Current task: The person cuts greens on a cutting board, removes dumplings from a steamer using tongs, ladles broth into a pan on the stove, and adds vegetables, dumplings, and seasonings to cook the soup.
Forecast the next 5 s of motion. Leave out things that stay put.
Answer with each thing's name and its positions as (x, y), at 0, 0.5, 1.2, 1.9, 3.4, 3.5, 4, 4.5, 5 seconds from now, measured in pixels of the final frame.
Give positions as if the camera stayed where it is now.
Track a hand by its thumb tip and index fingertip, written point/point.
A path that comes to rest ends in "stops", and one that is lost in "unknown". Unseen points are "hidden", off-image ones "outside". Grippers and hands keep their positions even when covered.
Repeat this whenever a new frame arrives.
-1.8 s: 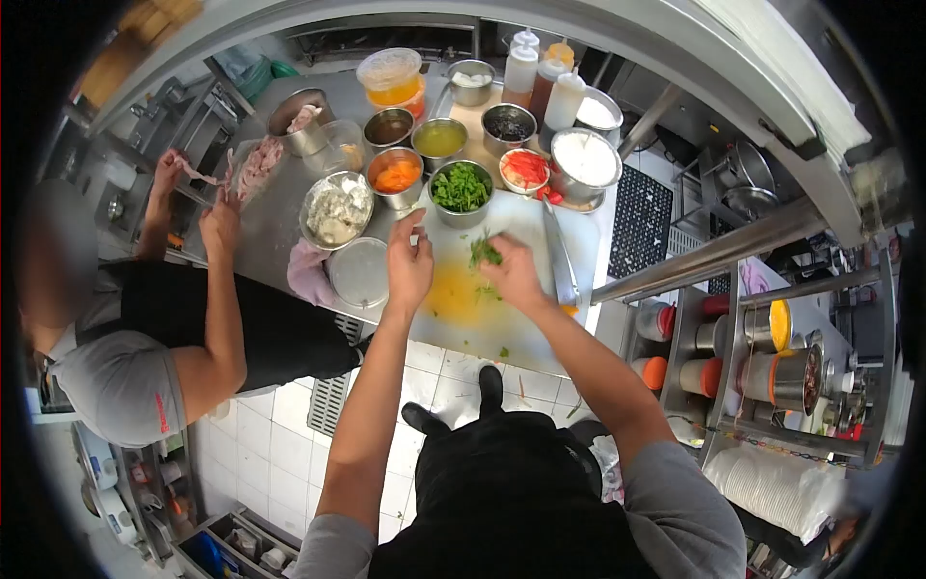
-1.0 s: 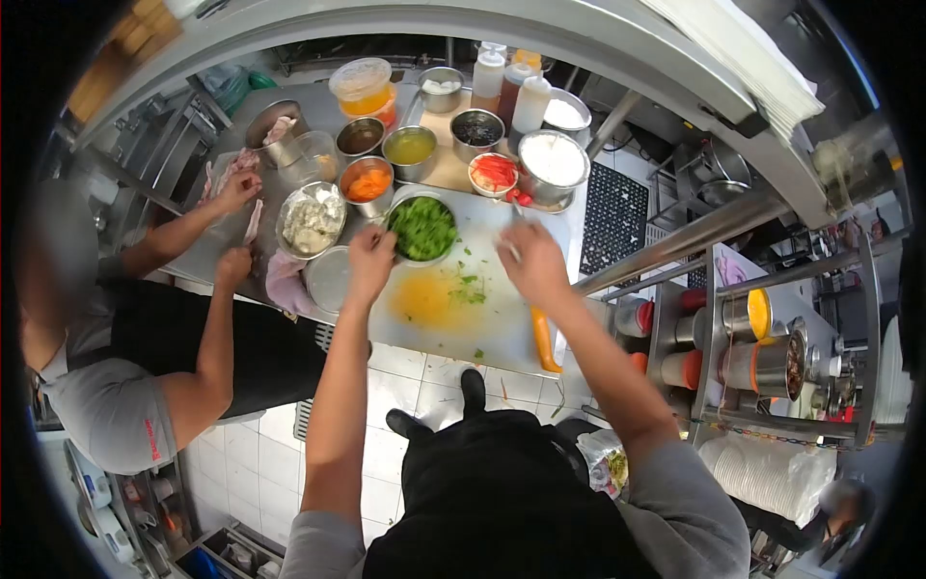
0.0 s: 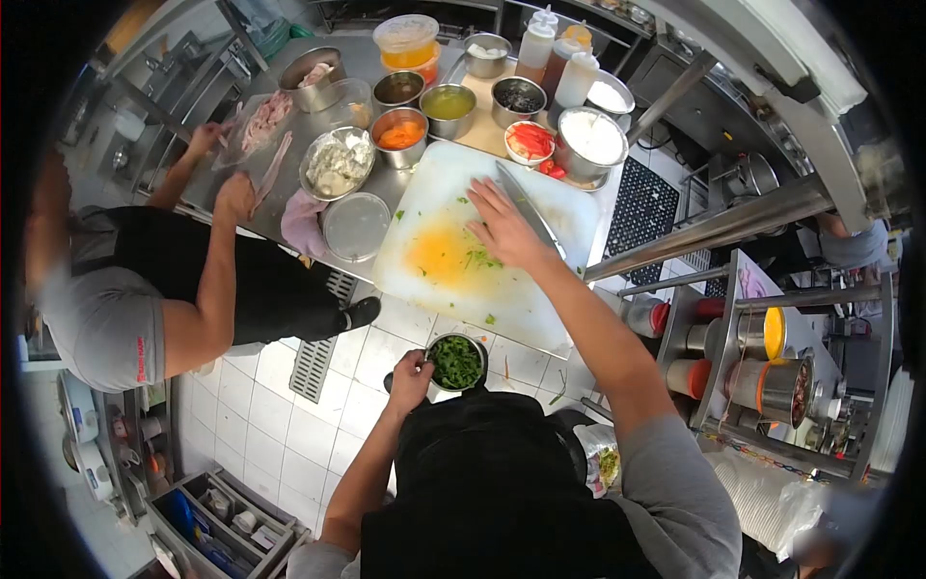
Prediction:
steel cup of chopped greens: (454, 362) (458, 357) (426, 345) (314, 410) (116, 306) (115, 284) (113, 179) (143, 117) (216, 30)
left hand: (428, 363)/(422, 366) (439, 353)/(437, 357) (402, 353)/(401, 356) (310, 414)/(310, 419) (115, 315)/(116, 318) (114, 291)/(115, 292) (106, 198)/(107, 184) (136, 131)/(136, 125) (208, 42)/(209, 36)
right hand: (474, 225)/(473, 195) (469, 355)/(457, 330) (402, 216)/(392, 211) (320, 414)/(309, 409) (119, 298)/(123, 294) (117, 277)/(122, 274) (119, 172)/(126, 174) (183, 154)/(186, 148) (203, 96)/(209, 90)

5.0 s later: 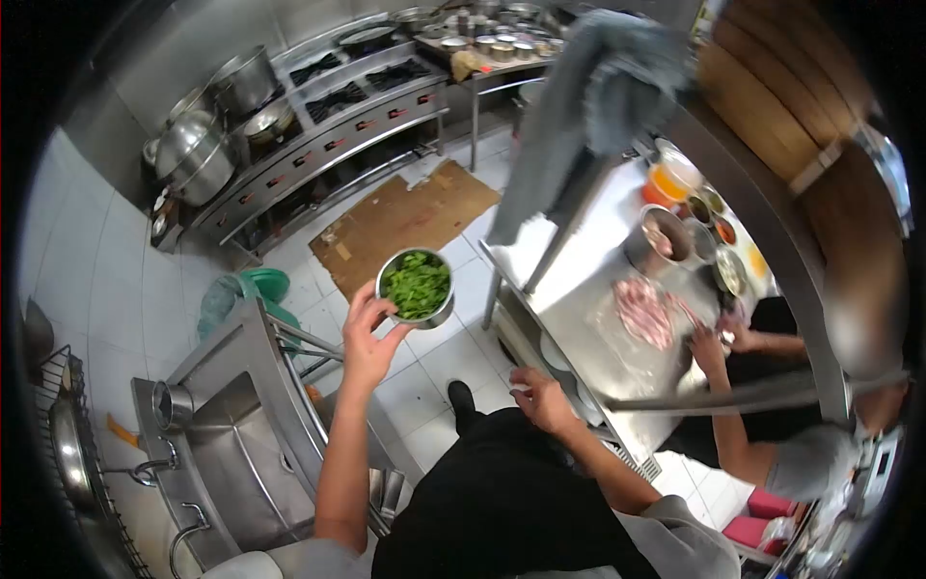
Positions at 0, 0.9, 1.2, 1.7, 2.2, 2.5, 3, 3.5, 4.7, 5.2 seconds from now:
steel cup of chopped greens: (417, 287) (550, 94) (637, 87) (705, 152) (693, 177) stops
blue-gray towel: (579, 109) (579, 109) (579, 109) (579, 109) (579, 109) (579, 109) (571, 128) (505, 139) (587, 155) (587, 155)
left hand: (408, 324)/(394, 312) (530, 101)/(533, 94) (624, 89)/(624, 86) (694, 150)/(696, 145) (683, 169)/(689, 167) (688, 148)/(696, 150) (539, 158)/(548, 174) (410, 166)/(427, 175) (551, 104)/(551, 108) (609, 107)/(608, 110)
right hand: (516, 396)/(514, 381) (496, 237)/(522, 227) (494, 230)/(515, 232) (518, 197)/(526, 214) (512, 171)/(513, 188) (488, 188)/(486, 198) (525, 146)/(528, 162) (424, 83)/(410, 88) (553, 130)/(562, 140) (641, 99)/(641, 105)

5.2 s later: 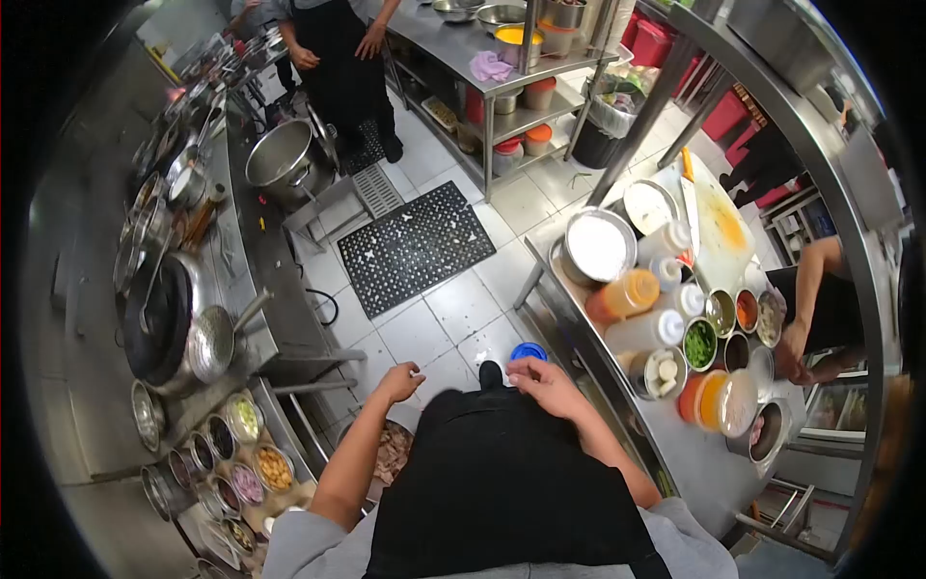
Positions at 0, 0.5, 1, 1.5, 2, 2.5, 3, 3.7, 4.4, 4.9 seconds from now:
chef's knife with orange handle: (689, 200) (689, 200) (689, 200) (691, 199) (698, 179) (694, 181) (712, 155) (704, 108) (697, 92) (677, 74)
pink cleaning cloth: (775, 304) (775, 304) (775, 304) (775, 304) (775, 304) (775, 304) (783, 296) (721, 152) (732, 223) (702, 120)
left hand: (423, 378)/(416, 371) (420, 227)/(419, 229) (623, 102)/(629, 103) (683, 158)/(694, 164) (699, 142)/(702, 151) (777, 249)/(788, 260) (780, 288)/(785, 301) (724, 155)/(721, 154) (729, 224)/(725, 230) (704, 124)/(692, 122)
right hand: (512, 381)/(509, 371) (496, 207)/(493, 206) (538, 142)/(537, 144) (628, 85)/(627, 92) (701, 137)/(698, 138) (703, 158)/(701, 159) (720, 135)/(716, 137) (715, 95)/(710, 95) (712, 85)/(708, 85) (696, 77)/(690, 76)

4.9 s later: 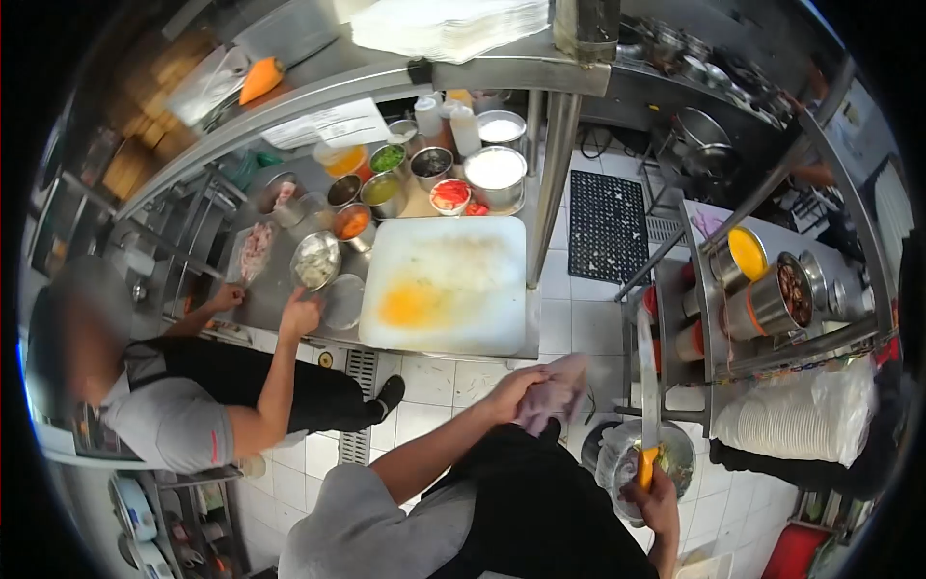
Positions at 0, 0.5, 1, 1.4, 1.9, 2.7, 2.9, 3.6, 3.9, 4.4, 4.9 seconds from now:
chef's knife with orange handle: (650, 410) (609, 374) (643, 438) (628, 428) (621, 418) (624, 430) (625, 438) (587, 416) (586, 407) (504, 321) (517, 305)
pink cleaning cloth: (554, 392) (613, 379) (448, 242) (548, 375) (487, 321) (549, 301) (566, 373) (477, 319) (477, 241) (514, 343) (371, 282)
left hand: (546, 379)/(562, 367) (623, 392)/(631, 381) (463, 259)/(462, 247) (528, 357)/(542, 348) (492, 334)/(500, 321) (539, 308)/(544, 298) (562, 363)/(566, 358) (470, 323)/(478, 295) (476, 262)/(489, 243) (492, 347)/(507, 321) (371, 271)/(365, 261)
right hand: (628, 485)/(636, 477) (608, 452)/(623, 438) (644, 505)/(653, 492) (624, 500)/(631, 495) (614, 489)/(622, 484) (601, 500)/(609, 500) (600, 505)/(609, 503) (587, 488)/(597, 483) (589, 477)/(597, 473) (547, 386)/(555, 372) (573, 337)/(572, 324)

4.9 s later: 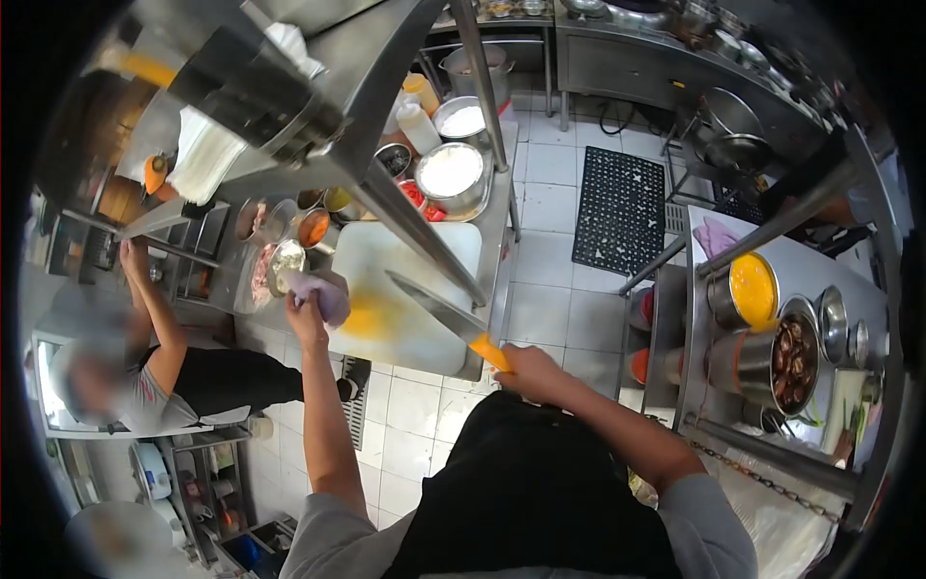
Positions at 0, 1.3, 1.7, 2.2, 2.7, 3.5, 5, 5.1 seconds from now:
chef's knife with orange handle: (460, 324) (403, 306) (403, 306) (403, 306) (403, 306) hidden hidden hidden
left hand: (312, 292)/(308, 282) (458, 359)/(443, 369) (528, 222)/(518, 235) (525, 86)/(513, 96) (421, 33)/(424, 38) (343, 109)/(349, 118) (283, 99)/(285, 104) (261, 119)/(266, 124)
right hand: (498, 376)/(504, 359) (578, 207)/(580, 202) (587, 164)/(591, 162) (536, 63)/(533, 77) (481, 59)/(480, 62) (346, 44)/(347, 46) (368, 58)/(370, 61) (362, 57)/(364, 61)

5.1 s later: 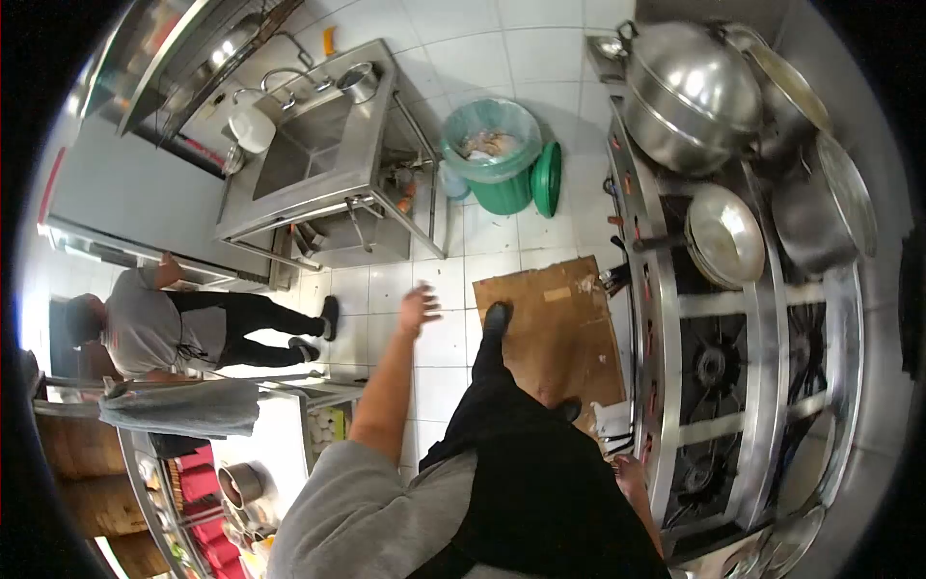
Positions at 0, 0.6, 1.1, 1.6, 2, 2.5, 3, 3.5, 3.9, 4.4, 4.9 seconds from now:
metal tongs with black grips: (305, 237) (355, 213) (351, 206) (285, 164) (612, 57) (792, 225) (788, 237) (744, 323) (791, 35) outside outside
domed steel steamer lid: (694, 87) (694, 87) (694, 87) (694, 87) (694, 87) (704, 80) (761, 44) (830, 147) stops
left hand: (424, 285)/(432, 287) (347, 203)/(347, 207) (327, 210)/(334, 211) (266, 164)/(275, 173) (589, 37)/(608, 41) (725, 38)/(716, 26) (789, 13)/(779, 3) (858, 123)/(854, 108) unknown
right hand: (619, 456)/(612, 457) (573, 344)/(573, 352) (572, 356)/(570, 356) (416, 168)/(419, 142) (586, 138)/(595, 147) (744, 270)/(736, 280) (750, 278)/(738, 280) (710, 355)/(701, 350) (806, 106)/(794, 116) (718, 18)/(719, 28) (720, 21)/(718, 31)

